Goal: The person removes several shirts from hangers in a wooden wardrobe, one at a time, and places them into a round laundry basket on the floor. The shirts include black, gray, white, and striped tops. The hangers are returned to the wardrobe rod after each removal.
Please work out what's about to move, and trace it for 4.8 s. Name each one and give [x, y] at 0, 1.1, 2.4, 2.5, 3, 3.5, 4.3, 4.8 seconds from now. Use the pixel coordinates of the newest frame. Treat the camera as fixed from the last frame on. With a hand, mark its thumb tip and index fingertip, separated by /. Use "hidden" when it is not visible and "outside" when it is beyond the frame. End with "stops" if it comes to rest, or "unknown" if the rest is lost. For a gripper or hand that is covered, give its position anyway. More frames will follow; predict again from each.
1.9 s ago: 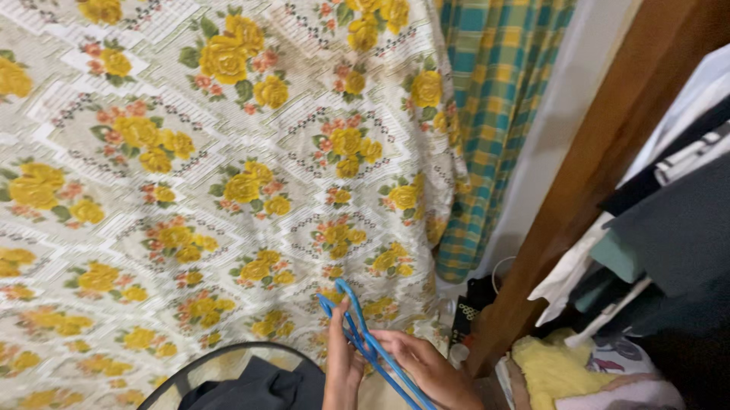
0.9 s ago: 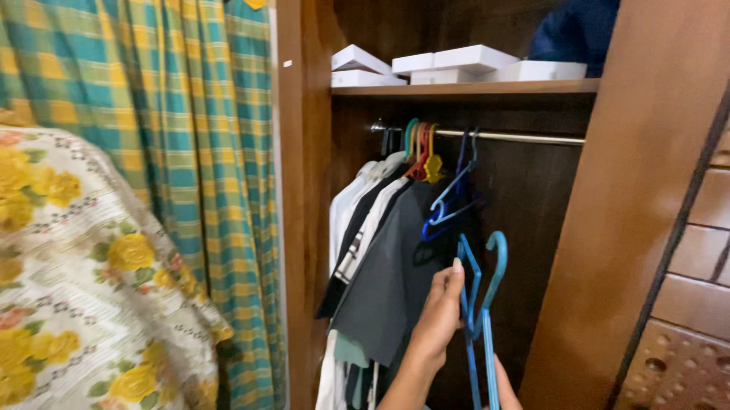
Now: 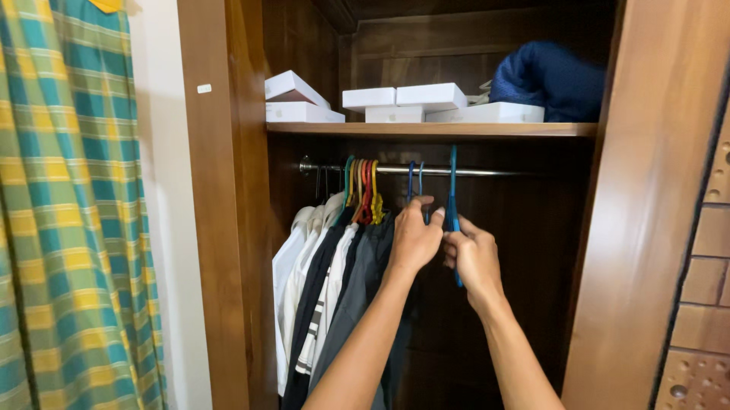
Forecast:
teal-blue plastic hanger: [453, 222] [428, 214] [453, 237] [453, 237] [453, 237] [453, 237] [453, 237] hidden
yellow plastic hanger: [376, 205] [376, 205] [396, 209] [396, 207] [385, 196] [372, 240] outside hidden
gray T-shirt: [363, 296] [383, 317] [390, 348] [392, 347] [388, 345] outside outside hidden
dark blue plastic hanger: [411, 191] [410, 225] [424, 224] [425, 223] [431, 257] [431, 257] [431, 257] hidden
pale blue thin hanger: [421, 188] [421, 204] [441, 231] [441, 231] [441, 231] [441, 231] [441, 231] hidden
left hand: [440, 208]/[428, 198] [384, 249]/[380, 233] [397, 248]/[392, 239] [399, 244]/[391, 237] [381, 243]/[372, 233] [353, 298]/[331, 299] outside unknown
right hand: [450, 233]/[435, 220] [415, 225]/[412, 216] [430, 255]/[428, 247] [429, 258]/[427, 248] [427, 260]/[421, 248] [391, 280]/[387, 266] outside outside

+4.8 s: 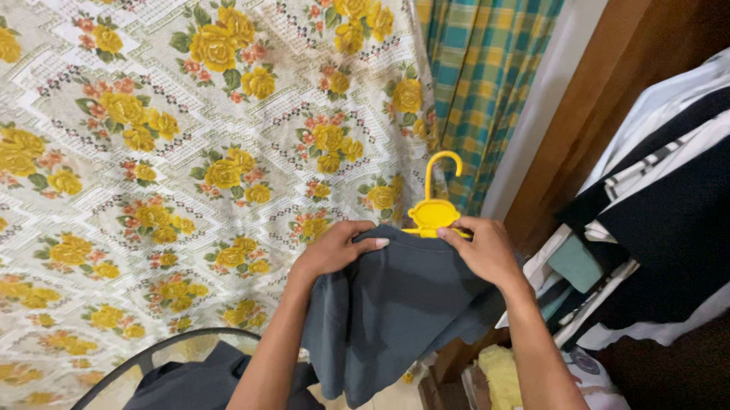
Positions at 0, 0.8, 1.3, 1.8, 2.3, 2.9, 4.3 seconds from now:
yellow plastic hanger: [433, 216] [396, 285] [412, 287] [421, 281] [418, 274] [387, 264] [275, 336]
gray T-shirt: [399, 307] [385, 350] [380, 336] [369, 333] [354, 353] [251, 370] [157, 409]
left hand: [384, 243]/[382, 239] [342, 300]/[342, 295] [335, 295]/[340, 286] [340, 292]/[345, 285] [356, 299]/[358, 294] [191, 319]/[187, 316] [212, 331]/[264, 322]
right hand: [442, 233]/[451, 229] [409, 302]/[415, 297] [421, 306]/[423, 299] [425, 297]/[420, 291] [423, 289]/[414, 286] [399, 278]/[392, 275] [307, 323]/[306, 305]

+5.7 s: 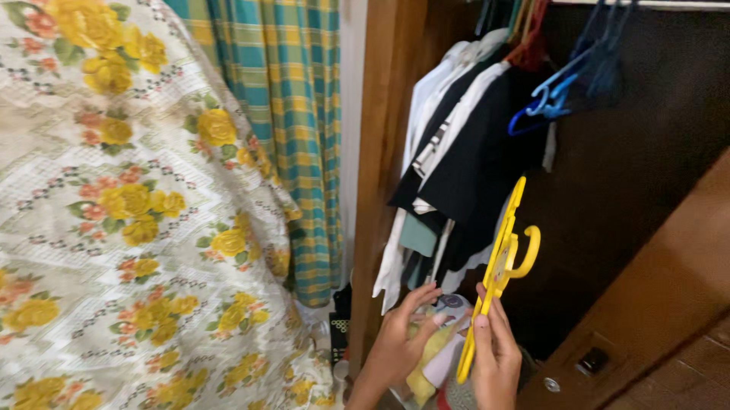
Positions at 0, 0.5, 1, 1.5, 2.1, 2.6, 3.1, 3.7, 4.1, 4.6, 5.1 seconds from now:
yellow plastic hanger: [497, 273] [576, 251] [609, 127] [595, 2] [603, 7] outside stops
red plastic hanger: [532, 51] [532, 51] [532, 51] [532, 51] [532, 51] [558, 11] [549, 24] [584, 37] [597, 43] [578, 22] [541, 37]
black T-shirt: [485, 159] [485, 159] [485, 159] [485, 159] [485, 159] [498, 112] [496, 153] [499, 161] [511, 160] [507, 152] [476, 161]
dark blue plastic hanger: [547, 97] [547, 97] [547, 97] [547, 97] [574, 24] [548, 13] [548, 13] [548, 13] [620, 33] [636, 99] [636, 99]
pale blue thin hanger: [568, 74] [568, 74] [568, 74] [568, 74] [584, 5] outside outside outside [617, 38] [652, 90] [652, 90]
left hand: [442, 321]/[434, 285] [502, 262]/[507, 253] [525, 162]/[532, 157] [572, 47]/[569, 37] [609, 53]/[605, 33] [557, 22]/[555, 15] [542, 88]/[556, 53] [558, 82]/[565, 52] [573, 76]/[574, 64] [546, 73]/[549, 56] [491, 80]/[497, 63]
right hand: [479, 316]/[481, 291] [563, 281]/[561, 262] [602, 176]/[599, 166] [624, 51]/[621, 55] [642, 33]/[624, 62] [620, 7]/outside [535, 19]/outside [571, 33]/[581, 34] [602, 29]/[639, 34] [601, 27]/[632, 29] [519, 50]/[557, 38]

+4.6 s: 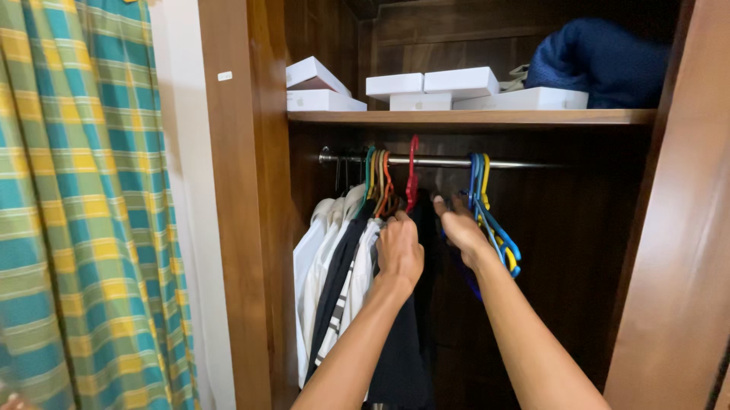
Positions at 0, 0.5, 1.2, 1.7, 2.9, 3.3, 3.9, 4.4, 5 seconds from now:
red plastic hanger: [412, 191] [394, 212] [320, 316] outside outside outside outside outside outside
black T-shirt: [405, 330] [390, 371] outside hidden hidden hidden hidden hidden hidden
left hand: [408, 240]/[405, 224] [379, 274]/[377, 254] outside unknown
right hand: [437, 198]/[452, 194] [390, 234]/[411, 213] outside/[362, 363] outside unknown

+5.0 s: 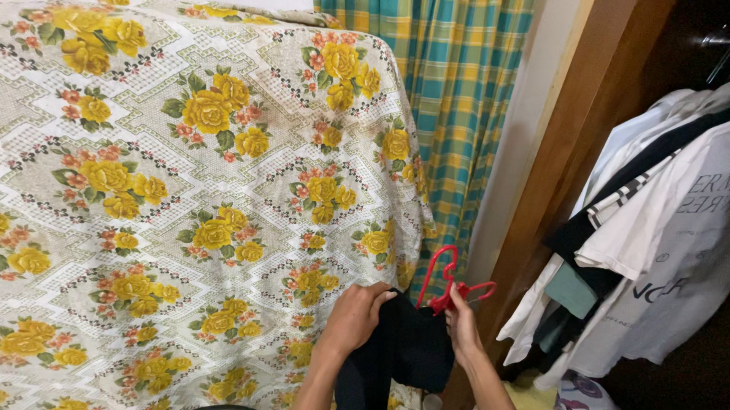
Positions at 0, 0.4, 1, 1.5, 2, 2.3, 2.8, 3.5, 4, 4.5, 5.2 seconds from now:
red plastic hanger: [447, 290] [453, 282] [424, 278] [376, 299] [386, 327] [404, 343] [436, 330] [688, 333] outside outside outside
black T-shirt: [399, 347] [386, 358] outside outside outside stops
white printed T-shirt: [662, 251] [662, 251] [662, 251] [662, 251] [662, 251] [662, 251] [662, 251] [662, 251] [662, 251] [662, 251] outside
left hand: [392, 293]/[391, 291] [381, 296]/[381, 294] outside/[163, 403] outside [318, 362]/[322, 368] [348, 330]/[365, 332] [427, 300]/[430, 298] [696, 269]/[714, 287] outside outside outside
right hand: [455, 285]/[435, 291] [464, 278]/[433, 282] [431, 261]/[411, 268] [381, 281]/[355, 288] [381, 310]/[367, 290] [410, 332]/[394, 305] [447, 376]/[443, 334] [691, 406]/outside outside outside outside

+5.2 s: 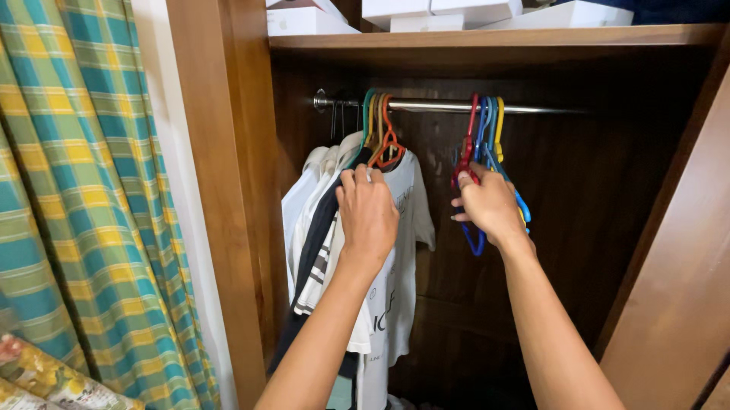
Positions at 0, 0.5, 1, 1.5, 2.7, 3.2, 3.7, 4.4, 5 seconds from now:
orange plastic hanger: [389, 146] [403, 149] [406, 147] [401, 125] [270, 344] outside hidden outside outside
white printed T-shirt: [390, 262] [396, 262] [399, 272] [398, 260] outside outside outside outside outside
left hand: [383, 197]/[375, 176] [386, 193]/[387, 178] [399, 183]/[393, 185] [385, 189]/[376, 178] outside unknown
right hand: [462, 172]/[465, 164] [475, 184]/[492, 165] [414, 183]/[412, 176] [388, 173]/[386, 158] [188, 398]/[282, 264] outside outside outside outside

